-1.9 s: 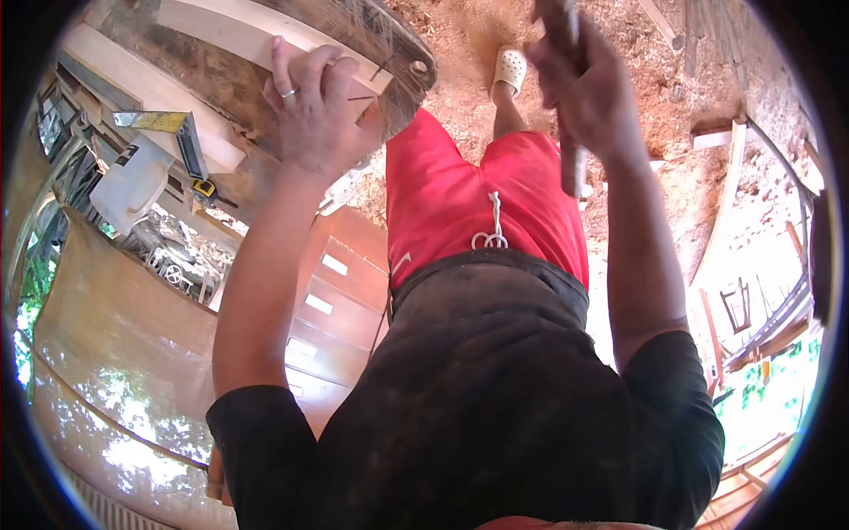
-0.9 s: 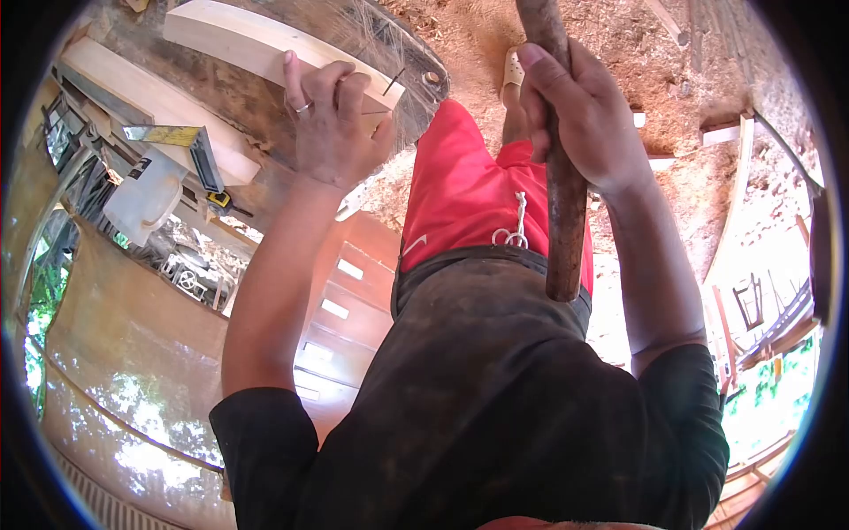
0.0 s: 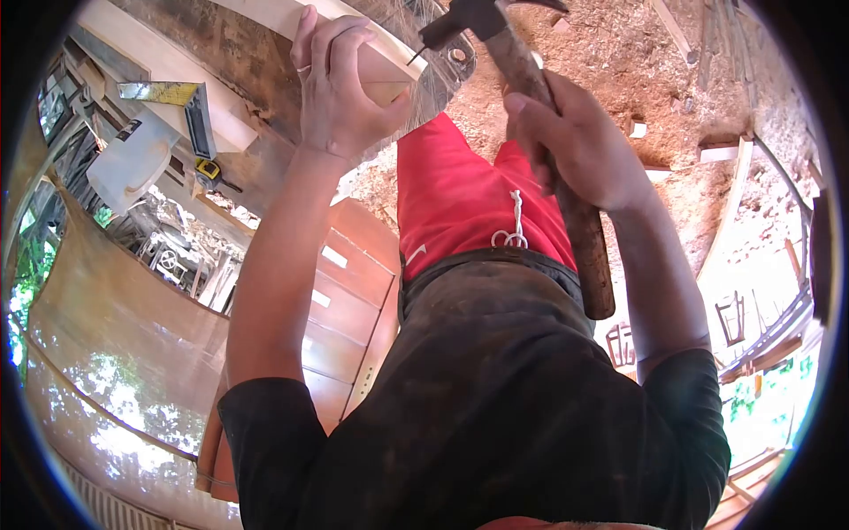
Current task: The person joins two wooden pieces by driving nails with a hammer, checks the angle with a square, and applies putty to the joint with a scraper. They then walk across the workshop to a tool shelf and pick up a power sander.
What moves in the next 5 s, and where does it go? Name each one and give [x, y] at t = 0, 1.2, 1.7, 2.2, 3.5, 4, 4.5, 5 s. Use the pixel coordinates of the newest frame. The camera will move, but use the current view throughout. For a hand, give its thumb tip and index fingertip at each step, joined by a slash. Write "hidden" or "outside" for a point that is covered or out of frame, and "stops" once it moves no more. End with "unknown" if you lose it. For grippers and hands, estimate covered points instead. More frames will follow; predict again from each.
claw hammer with wooden handle: [537, 113] [556, 100] [542, 121] [615, 121] [655, 122] [609, 121] [553, 149] [561, 158]
L-shaped joined wooden pieces: [387, 69] [395, 69] [390, 78] [392, 77] [382, 83] [379, 84] [380, 91] [362, 89]
left hand: [402, 82]/[382, 31] [396, 82]/[375, 35] [397, 83]/[375, 34] [398, 92]/[375, 40] [388, 93]/[362, 48] [384, 97]/[358, 51] [385, 101]/[363, 56] [372, 120]/[324, 106]
right hand: [512, 98]/[527, 126] [557, 76]/[551, 90] [518, 98]/[523, 116] [610, 63]/[597, 83] [663, 54]/[645, 64] [577, 91]/[570, 87] [531, 98]/[538, 111] [539, 117]/[541, 133]

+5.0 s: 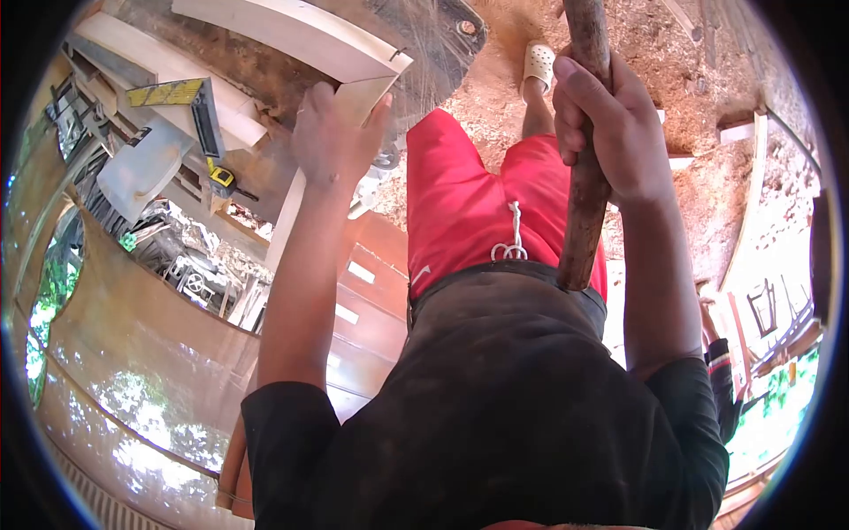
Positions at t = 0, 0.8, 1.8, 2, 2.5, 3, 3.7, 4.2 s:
claw hammer with wooden handle: [592, 106] [609, 75] [664, 55] [542, 66] [510, 67] [550, 40] [484, 85] [499, 53]
L-shaped joined wooden pieces: [371, 73] [372, 81] [370, 53] [371, 52] [365, 60] [362, 65] [358, 72] [360, 74]
left hand: [385, 105]/[333, 93] [380, 105]/[333, 100] [388, 78]/[334, 76] [385, 79]/[330, 76] [386, 83]/[332, 79] [381, 84]/[327, 74] [379, 93]/[324, 84] [374, 90]/[325, 80]
right hand: [560, 61]/[565, 82] [585, 36]/[581, 58] outside/[631, 13] [548, 55]/[543, 64] [508, 74]/[510, 84] [518, 24]/[518, 39] [476, 105]/[481, 107] [484, 71]/[495, 79]

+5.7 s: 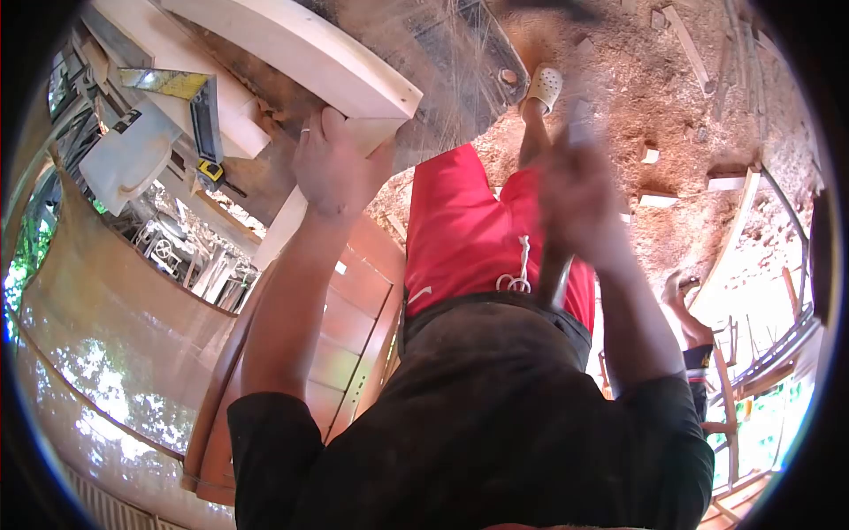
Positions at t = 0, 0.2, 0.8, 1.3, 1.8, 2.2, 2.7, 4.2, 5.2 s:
claw hammer with wooden handle: [576, 139] [573, 134] [536, 149] [556, 149] [601, 118] [522, 111] [652, 87] [505, 122] [502, 137]
L-shaped joined wooden pieces: [381, 109] [377, 112] [373, 109] [366, 75] [370, 78] [367, 84] [369, 89] [364, 101] [122, 386]
left hand: [382, 129]/[340, 115] [378, 135]/[340, 117] [388, 131]/[338, 109] [388, 106]/[334, 91] [387, 105]/[334, 89] [385, 107]/[332, 89] [379, 113]/[331, 99] [373, 125]/[328, 111] [151, 440]/[102, 322]
right hand: [542, 159]/[547, 155] [544, 149]/[544, 143] [511, 163]/[527, 160] [516, 137]/[531, 120] [560, 90]/[577, 75] [507, 124]/[522, 101] [629, 28]/[631, 36] [502, 158]/[520, 131] [490, 165]/[515, 137]

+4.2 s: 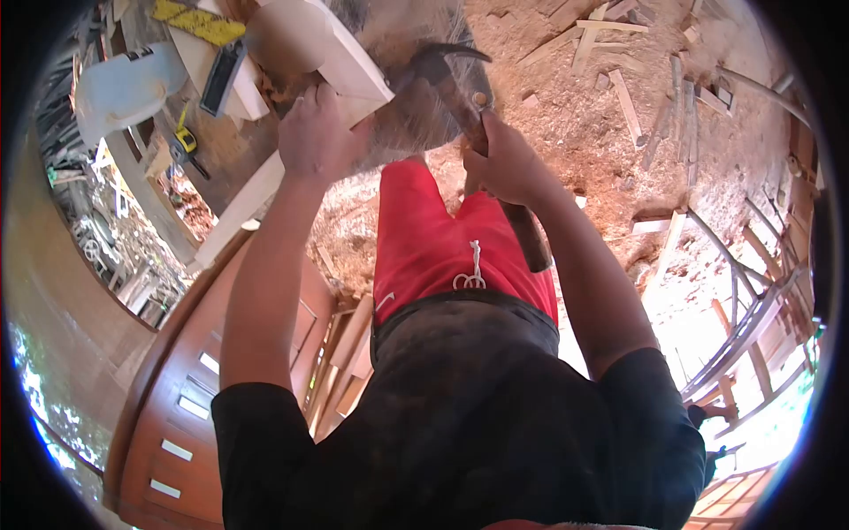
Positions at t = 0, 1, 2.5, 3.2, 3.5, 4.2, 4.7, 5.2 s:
claw hammer with wooden handle: [472, 130] [469, 140] [529, 231] [379, 48] [308, 7] hidden [472, 122] [542, 104]
L-shaped joined wooden pieces: [363, 95] [73, 259] [352, 34] outside stops
left hand: [364, 117]/[332, 96] [81, 359]/[87, 172] [315, 56]/[342, 29] [334, 77]/[299, 49] [340, 74]/[303, 60] [334, 69]/[303, 57] [338, 69]/[302, 54] [345, 51]/[309, 33]
right hand: [468, 156]/[481, 140] [457, 160]/[478, 142] [506, 259]/[537, 255] [368, 113]/[406, 95] [305, 74]/[345, 40] [102, 40]/[124, 46] [466, 158]/[491, 146] [503, 150]/[532, 151]

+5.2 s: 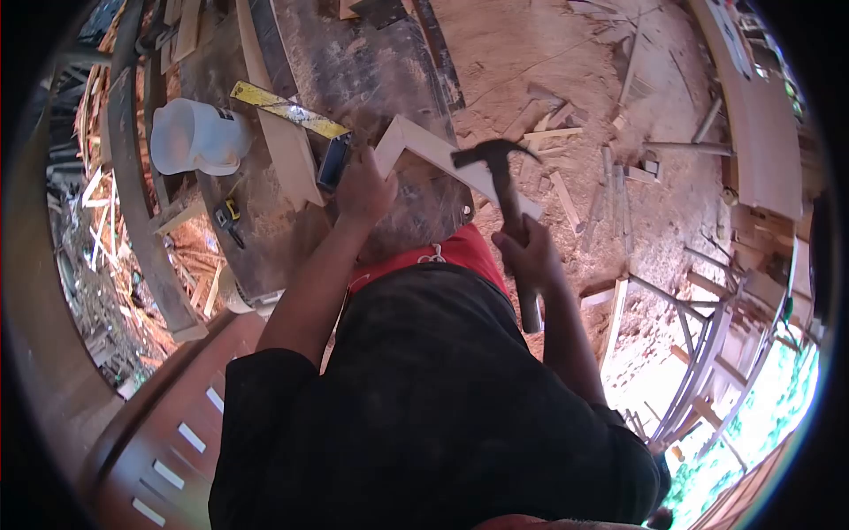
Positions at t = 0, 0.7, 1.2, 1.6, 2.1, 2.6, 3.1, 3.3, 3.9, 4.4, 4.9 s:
claw hammer with wooden handle: [511, 212] [482, 98] [464, 135] [508, 95] [498, 72] [478, 127] [469, 143] [477, 121] [473, 138] [497, 113] [521, 68]
right hand: [494, 236]/[506, 236] [494, 108]/[498, 104] [479, 142]/[483, 138] [493, 104]/[498, 106] [482, 87]/[487, 87] [476, 135]/[487, 129] [473, 149]/[478, 141] [471, 131]/[484, 126] [477, 149]/[484, 142] [483, 120]/[488, 115] [494, 70]/[503, 72]

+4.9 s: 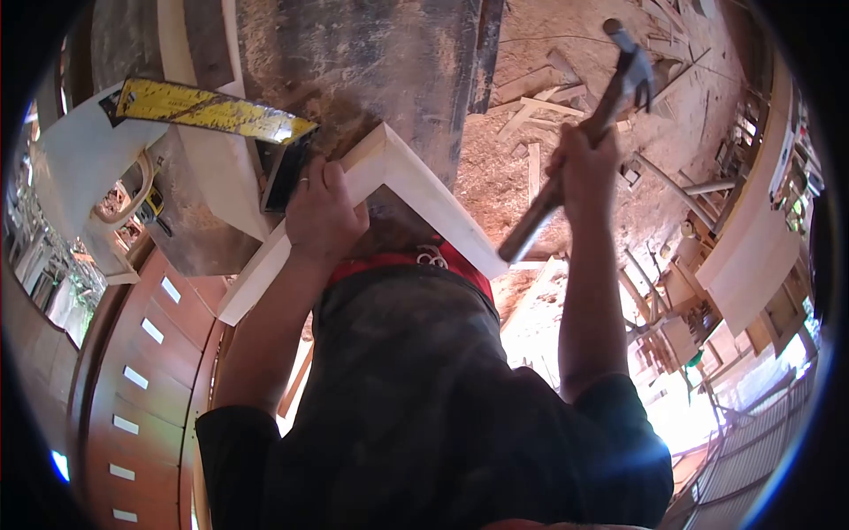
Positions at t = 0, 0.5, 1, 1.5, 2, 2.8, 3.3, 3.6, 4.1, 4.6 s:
claw hammer with wooden handle: [592, 132] [540, 145] [472, 166] [447, 124] [455, 130] stops
yellow and black try square: [265, 125] [265, 125] [265, 125] [270, 124] [298, 225] [381, 212] [394, 202] stops
left hand: [353, 196]/[337, 171] [352, 198]/[336, 176] [354, 200]/[335, 176] [306, 190]/[296, 163] [332, 320]/[301, 289] [343, 262]/[328, 223] [345, 246]/[330, 203] [346, 244]/[331, 201] [359, 254]/[350, 212] [354, 248]/[344, 207]
right hand: [563, 128]/[571, 134] [513, 163]/[527, 163] [461, 194]/[478, 182] [470, 197]/[481, 167] [384, 341]/[389, 310] [341, 241]/[342, 231] [350, 222]/[351, 216] [349, 222]/[351, 214] [352, 227]/[352, 220] [347, 225]/[349, 222]

